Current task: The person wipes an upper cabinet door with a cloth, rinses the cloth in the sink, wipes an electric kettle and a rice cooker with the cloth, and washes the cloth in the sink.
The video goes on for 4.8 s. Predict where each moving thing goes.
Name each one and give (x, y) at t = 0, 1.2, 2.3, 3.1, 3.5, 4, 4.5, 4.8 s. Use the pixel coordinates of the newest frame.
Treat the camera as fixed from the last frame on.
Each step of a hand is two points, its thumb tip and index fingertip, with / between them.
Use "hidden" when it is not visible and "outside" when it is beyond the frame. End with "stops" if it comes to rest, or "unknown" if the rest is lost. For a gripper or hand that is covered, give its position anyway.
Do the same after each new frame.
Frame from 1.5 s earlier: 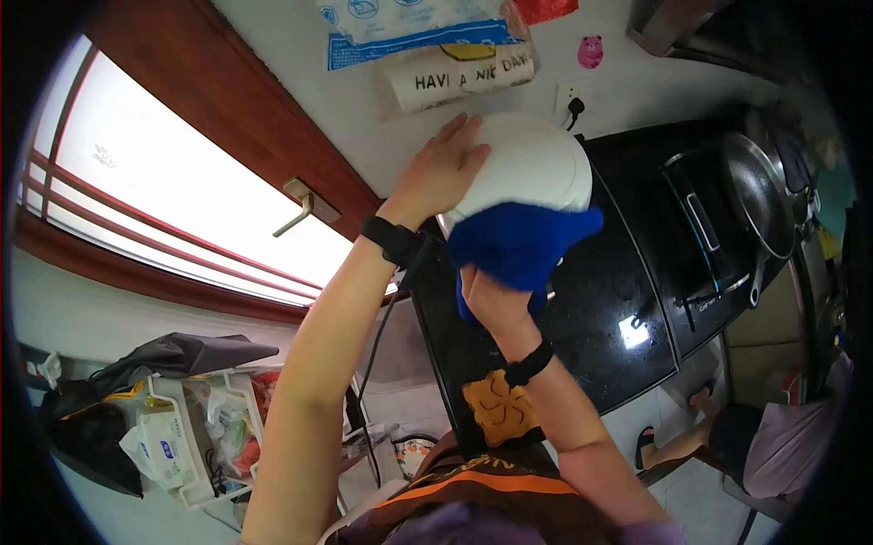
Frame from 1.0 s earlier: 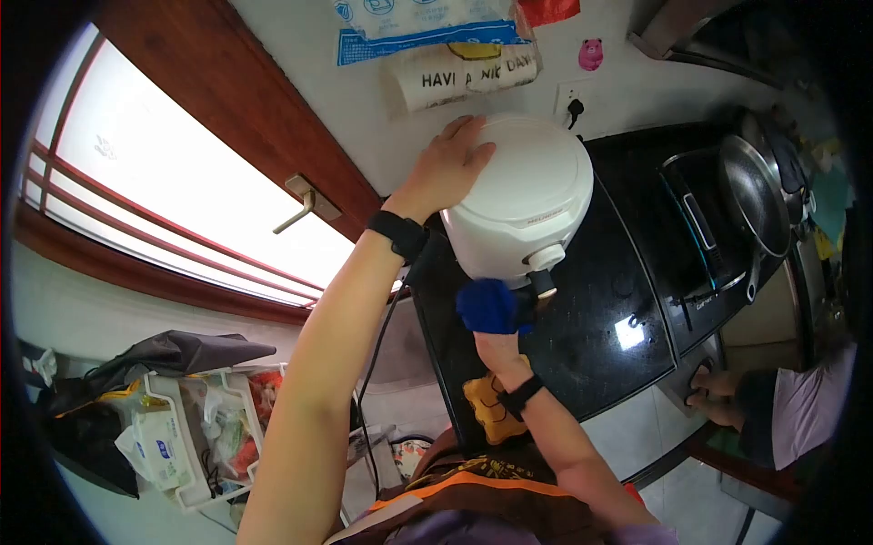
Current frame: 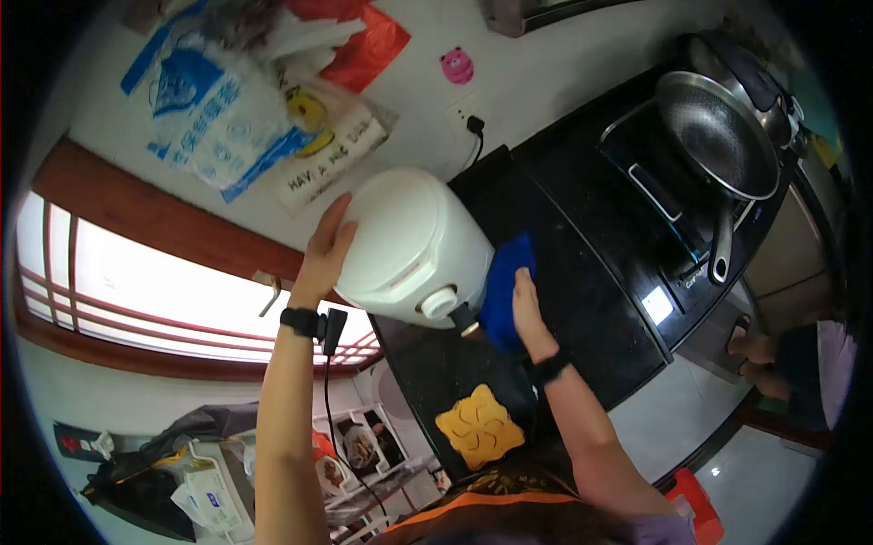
blue and grey cloth: (505, 289) (499, 250) (507, 246) (510, 268) (507, 249) (475, 208) (472, 193) (512, 246)
right hand: (499, 277)/(498, 260) (478, 263)/(482, 262) (488, 247)/(490, 246) (481, 258)/(486, 253) (472, 264)/(479, 260) (486, 218)/(479, 220) (487, 200)/(473, 206) (485, 249)/(486, 238)

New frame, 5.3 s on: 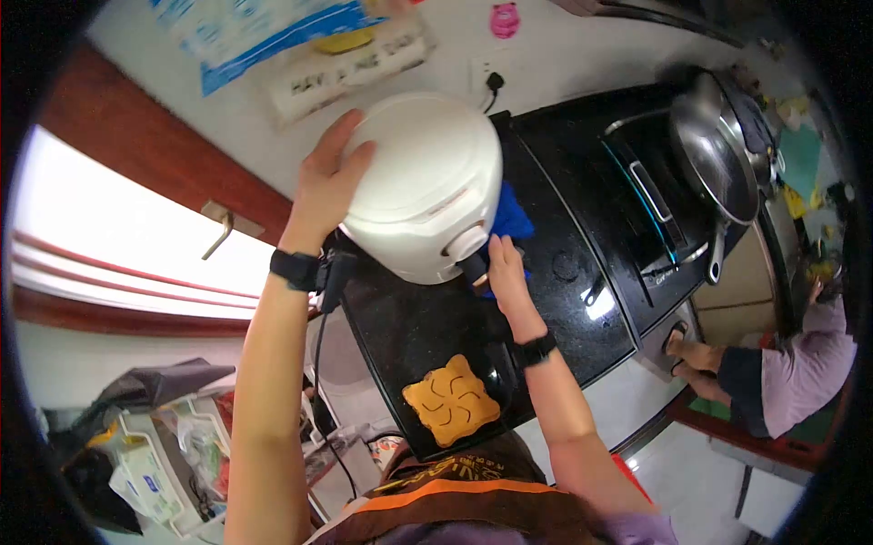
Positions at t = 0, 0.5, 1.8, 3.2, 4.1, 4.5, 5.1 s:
blue and grey cloth: (510, 223) (458, 327) (469, 271) (471, 272) (469, 269) (477, 296) (474, 291)
right hand: (494, 233)/(490, 244) (448, 335)/(450, 331) (481, 251)/(489, 250) (493, 231)/(500, 243) (485, 242)/(494, 244) (508, 282)/(510, 269) (483, 278)/(485, 259)

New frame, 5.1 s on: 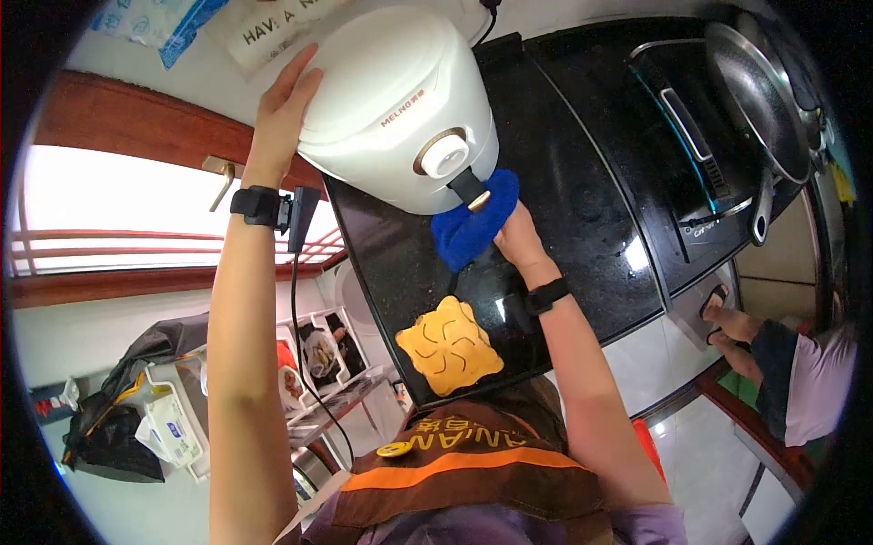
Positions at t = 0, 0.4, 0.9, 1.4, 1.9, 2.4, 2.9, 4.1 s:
blue and grey cloth: (473, 225) (467, 208) (477, 224) (501, 228) (487, 230) (355, 286) (339, 216) (344, 171)
white air fryer: (398, 109) (398, 109) (398, 109) (398, 109) (398, 109) (398, 109) (462, 140) (491, 154)
left hand: (318, 69)/(317, 47) (318, 68)/(318, 45) (311, 74)/(301, 53) (412, 246)/(415, 226) (438, 253)/(452, 240) (344, 300)/(351, 263) (359, 229)/(340, 198) (358, 184)/(350, 151)
right hand: (483, 211)/(486, 190) (464, 210)/(474, 179) (495, 223)/(492, 200) (502, 219)/(496, 198) (511, 196)/(507, 194) (449, 230)/(473, 186) (508, 202)/(514, 180) (544, 216)/(553, 187)

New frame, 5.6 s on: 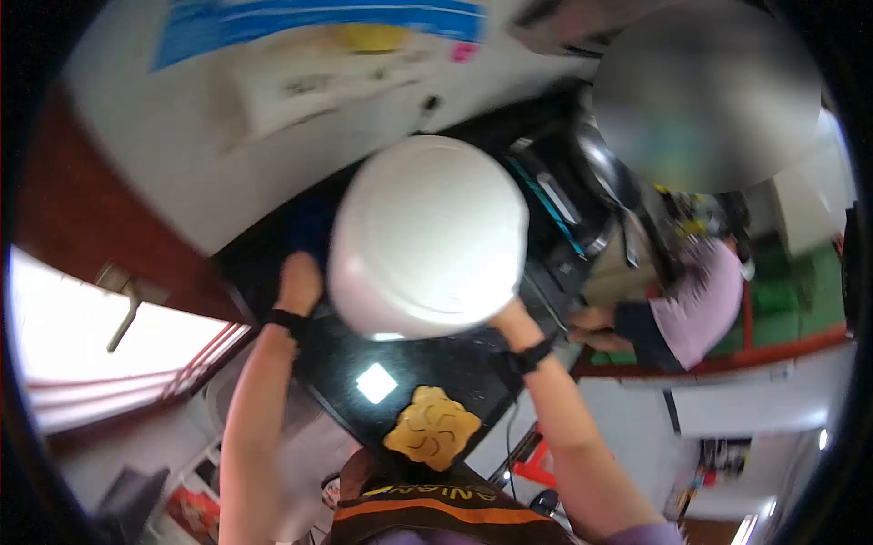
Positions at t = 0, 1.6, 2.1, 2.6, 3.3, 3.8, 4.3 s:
blue and grey cloth: (308, 232) (336, 323) (364, 339) (346, 334) (527, 372) (528, 232) (485, 186)
white air fryer: (428, 238) (423, 236) (416, 230) (415, 234) (412, 251) stops
left hand: (315, 262)/(314, 259) (344, 306)/(350, 283) (389, 328)/(386, 310) (350, 304)/(331, 289) (546, 376)/(547, 357) (392, 307)/(353, 272) (371, 269)/(337, 255)
right hand: (461, 286)/(459, 266) (463, 293)/(460, 271) (452, 288)/(454, 271) (448, 308)/(450, 286) (522, 338)/(499, 346) (522, 216)/(515, 191) (489, 169)/(458, 151)

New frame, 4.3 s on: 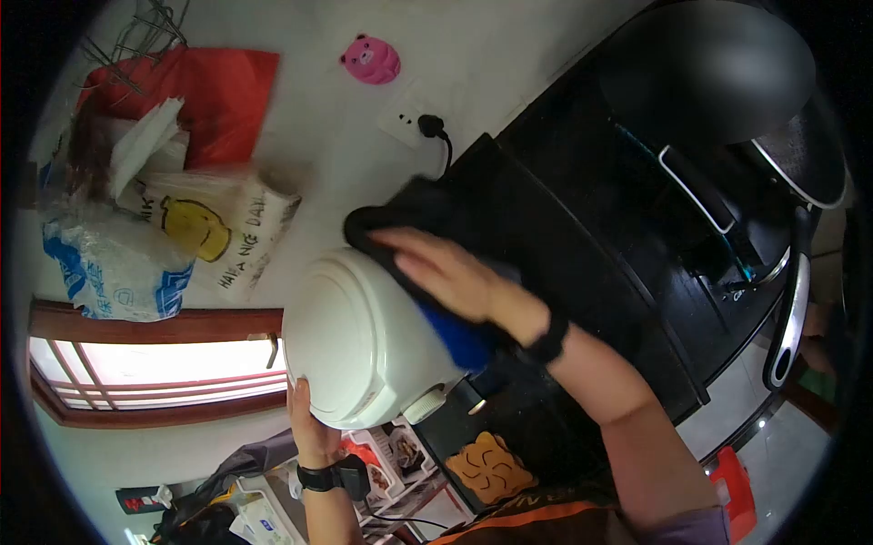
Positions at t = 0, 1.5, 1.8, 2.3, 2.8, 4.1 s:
blue and grey cloth: (430, 266) (585, 331) (594, 292) (637, 429) (557, 455) (559, 453)
left hand: (302, 376)/(309, 353) (294, 377)/(301, 345) (336, 471)/(300, 449) (505, 479)/(452, 481) (501, 476)/(438, 472) (499, 481)/(461, 482)
right hand: (398, 258)/(380, 234) (544, 342)/(542, 313) (547, 311)/(556, 273) (627, 439)/(618, 432) (543, 464)/(524, 452) (514, 435)/(510, 418)

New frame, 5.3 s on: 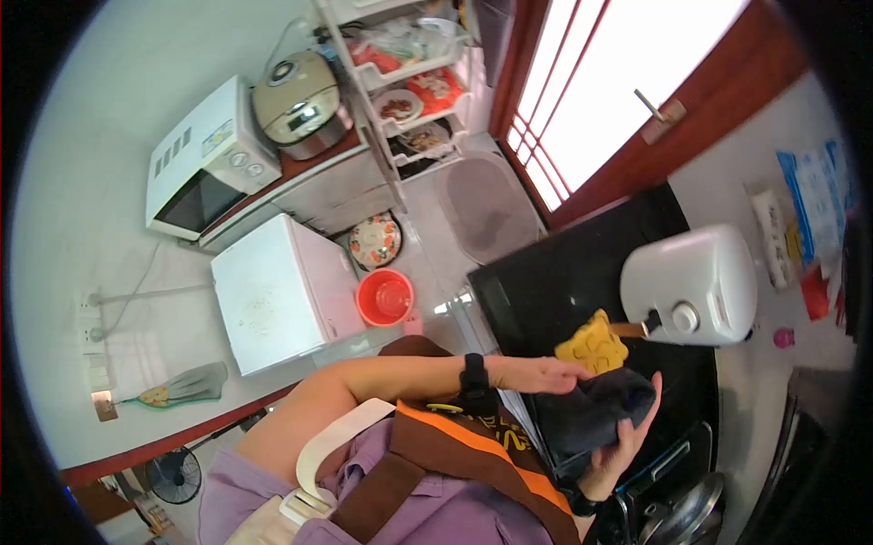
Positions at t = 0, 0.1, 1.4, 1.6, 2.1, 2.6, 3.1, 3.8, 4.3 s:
blue and grey cloth: (595, 411) (574, 383) (303, 71) (299, 64) (308, 71) (268, 76) (307, 62) (329, 104) (333, 81)
gold rice cooker lid: (293, 94) (293, 94) (293, 94) (293, 94) (293, 94) (293, 94) (293, 94) (292, 84) (283, 75)
left hand: (574, 386)/(589, 374) (540, 394)/(568, 357) (285, 104)/(258, 97) (284, 103)/(258, 96) (284, 102)/(257, 97) (283, 103)/(243, 117) (268, 104)/(259, 96) (263, 101)/(264, 82) (247, 76)/(252, 67)
right hand: (624, 414)/(653, 372) (590, 380)/(636, 335) (292, 87)/(295, 67) (283, 69)/(286, 57) (301, 83)/(301, 70) (251, 91)/(252, 84) (303, 73)/(283, 63) (325, 118)/(297, 115) (322, 85)/(306, 89)

